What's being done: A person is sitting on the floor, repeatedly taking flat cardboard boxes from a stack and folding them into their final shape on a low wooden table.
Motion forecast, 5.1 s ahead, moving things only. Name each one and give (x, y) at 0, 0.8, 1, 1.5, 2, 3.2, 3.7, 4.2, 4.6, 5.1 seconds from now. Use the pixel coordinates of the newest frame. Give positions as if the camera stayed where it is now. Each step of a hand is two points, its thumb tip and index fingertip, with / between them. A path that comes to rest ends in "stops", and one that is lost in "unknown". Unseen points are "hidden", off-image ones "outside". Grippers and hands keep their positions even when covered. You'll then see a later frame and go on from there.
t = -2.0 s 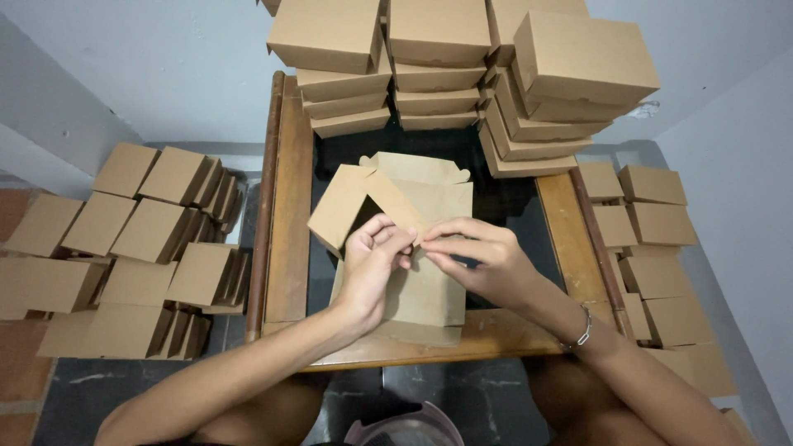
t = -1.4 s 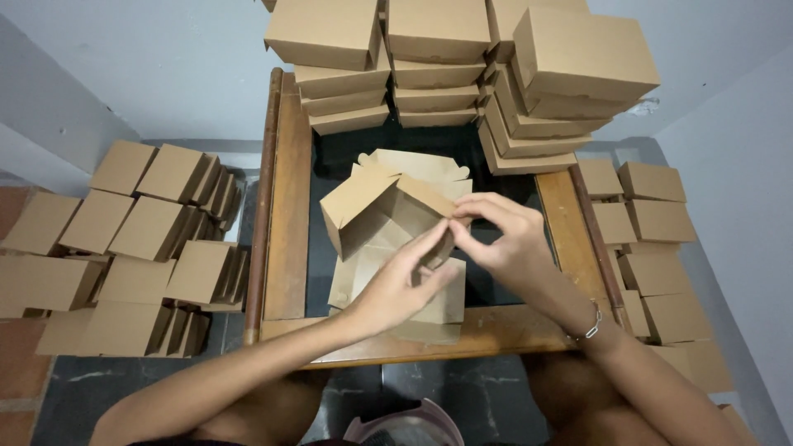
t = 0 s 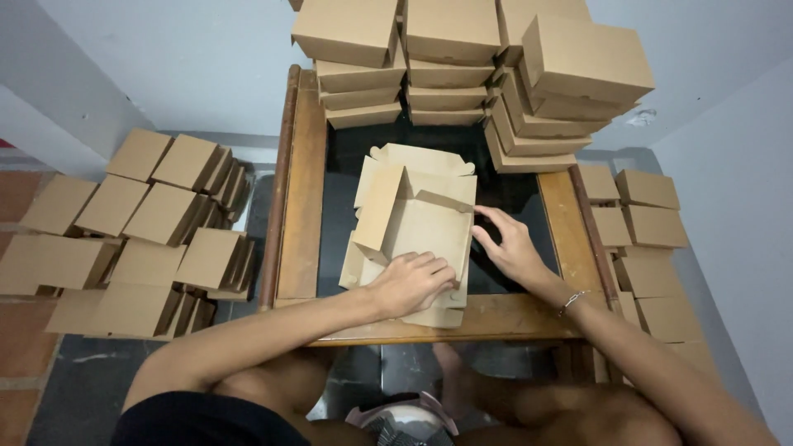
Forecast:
brown cardboard box: (415, 229) (409, 223) (409, 220) (407, 221) (407, 222) (420, 214) (427, 182) (434, 191) (439, 198) (440, 195)
left hand: (454, 283)/(447, 280) (450, 281)/(445, 277) (449, 280)/(443, 277) (449, 277)/(445, 274) (449, 279)/(445, 275) (404, 277)/(387, 172) (433, 214)/(416, 137) (428, 229)/(424, 153) (434, 229)/(428, 161) (433, 229)/(426, 165)
right hand: (472, 223)/(471, 204) (470, 214)/(468, 203) (469, 209)/(465, 203) (463, 196)/(461, 205) (462, 197)/(460, 206) (470, 180)/(466, 179) (451, 187)/(445, 144) (441, 249)/(445, 166) (446, 252)/(448, 166) (447, 249)/(452, 155)

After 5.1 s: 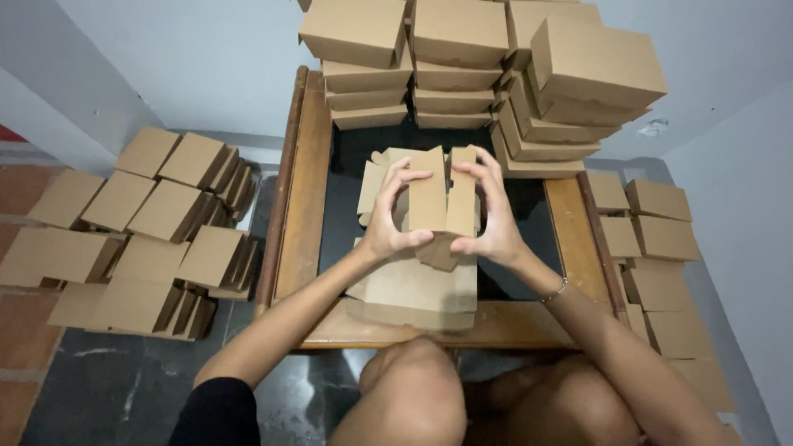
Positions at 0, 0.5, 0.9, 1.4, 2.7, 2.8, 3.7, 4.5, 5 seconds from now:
brown cardboard box: (441, 204) (430, 220) (429, 226) (443, 180) (434, 204) (432, 204) (429, 207) (471, 221) (551, 220)
left hand: (433, 239)/(428, 174) (409, 177)/(410, 165) (418, 182)/(415, 175) (422, 201)/(400, 169) (421, 247)/(418, 172) (422, 248)/(416, 168) (421, 248)/(395, 148) (426, 254)/(417, 174) (412, 217)/(391, 161)
right hand: (445, 260)/(455, 165) (433, 279)/(445, 169) (434, 281)/(438, 167) (456, 203)/(490, 153) (405, 238)/(395, 217) (414, 238)/(406, 215) (399, 236)/(385, 199) (468, 271)/(467, 193) (561, 272)/(551, 202)

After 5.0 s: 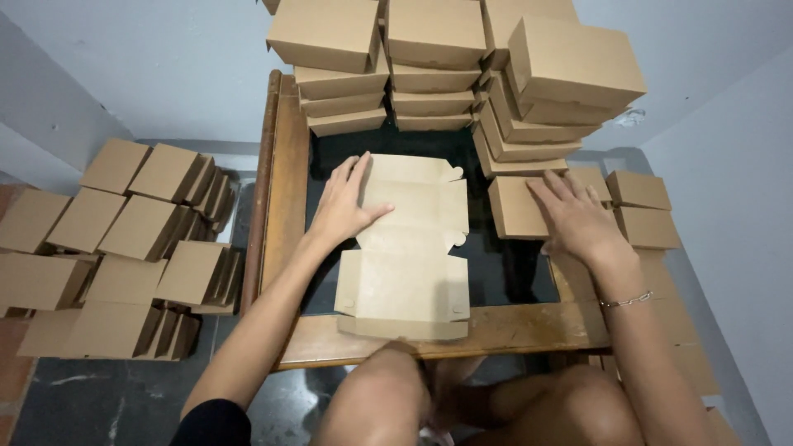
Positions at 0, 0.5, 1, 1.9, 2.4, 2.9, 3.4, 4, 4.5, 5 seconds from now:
flat cardboard box blank: (406, 244) (408, 251) (403, 250) (400, 238) (396, 238) stops
left hand: (393, 211)/(368, 155) (366, 199)/(360, 156) (350, 182)/(365, 158) (370, 176)/(370, 153) (360, 173)/(369, 152) (456, 254)/(467, 229) (382, 160)/(383, 121) (369, 177)/(370, 147) (362, 174)/(370, 144) (359, 170)/(370, 168)
right hand: (543, 257)/(530, 189) (450, 234)/(445, 195) (411, 194)/(415, 162) (403, 173)/(405, 152) (410, 169)/(404, 151) (409, 163)/(402, 153) (407, 164)/(398, 156) (407, 163)/(397, 154) (409, 161)/(400, 150) (397, 161)/(401, 164)

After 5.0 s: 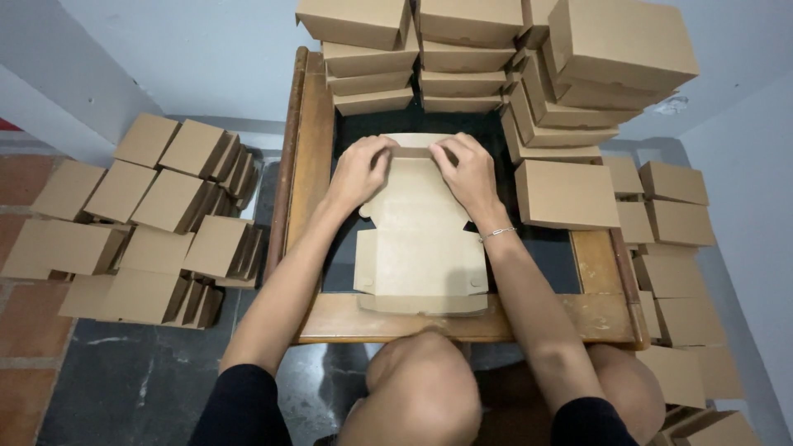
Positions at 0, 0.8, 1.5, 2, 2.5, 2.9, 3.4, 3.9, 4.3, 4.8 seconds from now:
left hand: (389, 154)/(400, 153) (401, 179)/(404, 166) (400, 183)/(399, 154) (399, 183)/(396, 155) (400, 181)/(399, 148) (400, 182)/(394, 149) (397, 181)/(394, 150) (398, 184)/(396, 154) (394, 181)/(394, 159) (390, 174)/(392, 151)
right hand: (429, 146)/(433, 150) (419, 173)/(417, 167) (410, 174)/(405, 164) (407, 178)/(406, 170) (412, 173)/(412, 168) (455, 171)/(443, 169) (428, 174)/(426, 174) (408, 178)/(409, 178) (453, 163)/(443, 164) (447, 145)/(443, 137)

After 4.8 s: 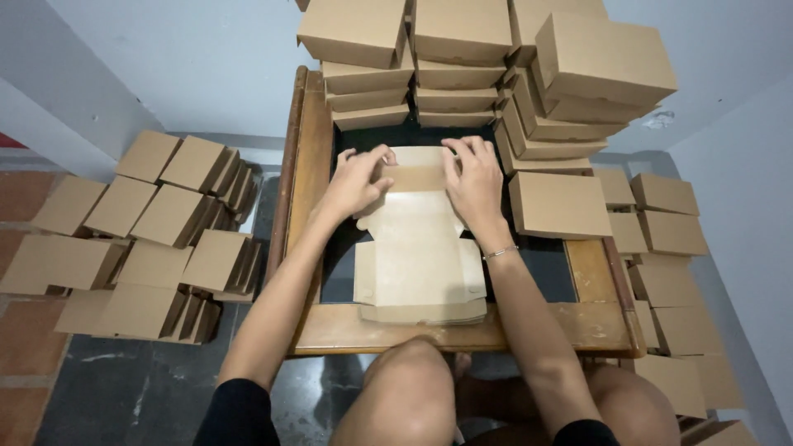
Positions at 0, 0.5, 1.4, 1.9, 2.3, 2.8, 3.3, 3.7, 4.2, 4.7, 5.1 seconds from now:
flat cardboard box blank: (418, 237) (411, 223) (393, 172) (400, 191) (408, 205) (410, 207) (411, 208) (410, 203) (414, 209) stops
left hand: (391, 185)/(393, 163) (396, 171)/(383, 145) (339, 120)/(343, 116) (371, 135)/(351, 129) (388, 161)/(389, 149) (389, 177)/(401, 168) (405, 205)/(396, 193) (412, 206)/(396, 152) (415, 213)/(399, 154) (431, 218)/(416, 164) (413, 211)/(394, 155)
right hand: (446, 156)/(442, 149) (435, 151)/(444, 151) (437, 179)/(429, 182) (471, 143)/(462, 135) (394, 206)/(393, 188) (392, 205)/(391, 194) (419, 163)/(417, 164) (421, 182)/(413, 160) (414, 190)/(399, 170) (427, 188)/(417, 165) (413, 196)/(400, 177)

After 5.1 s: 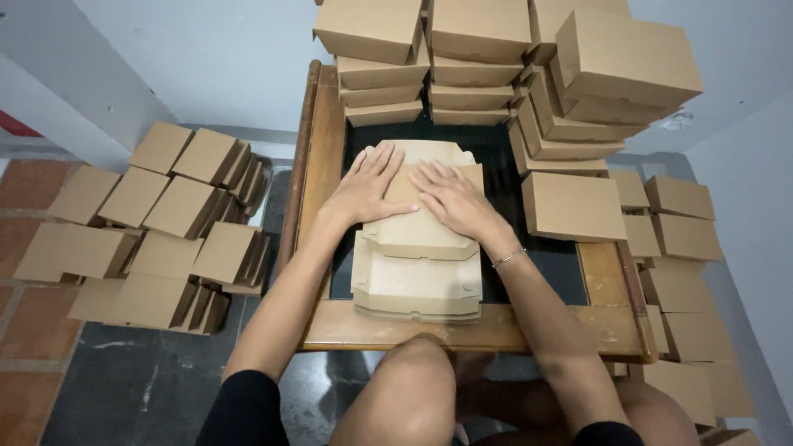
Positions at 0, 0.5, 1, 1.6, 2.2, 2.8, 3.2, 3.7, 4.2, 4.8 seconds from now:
flat cardboard box blank: (420, 211) (426, 211) (424, 209) (423, 209) (422, 209) (424, 206) (423, 190) (427, 194) (425, 194) (418, 200)
left hand: (421, 212)/(403, 154) (431, 222)/(421, 170) (417, 212)/(397, 158) (424, 217)/(409, 162) (423, 214)/(415, 165) (397, 166)/(410, 158) (388, 165)/(409, 154) (406, 206)/(420, 174) (392, 197)/(418, 174) (423, 233)/(420, 198)
right hand: (421, 197)/(408, 176) (446, 191)/(436, 179) (445, 186)/(434, 175) (442, 189)/(438, 178) (428, 204)/(438, 175) (433, 185)/(442, 184) (416, 216)/(419, 190) (406, 213)/(417, 188) (396, 242)/(398, 244) (441, 180)/(437, 159)

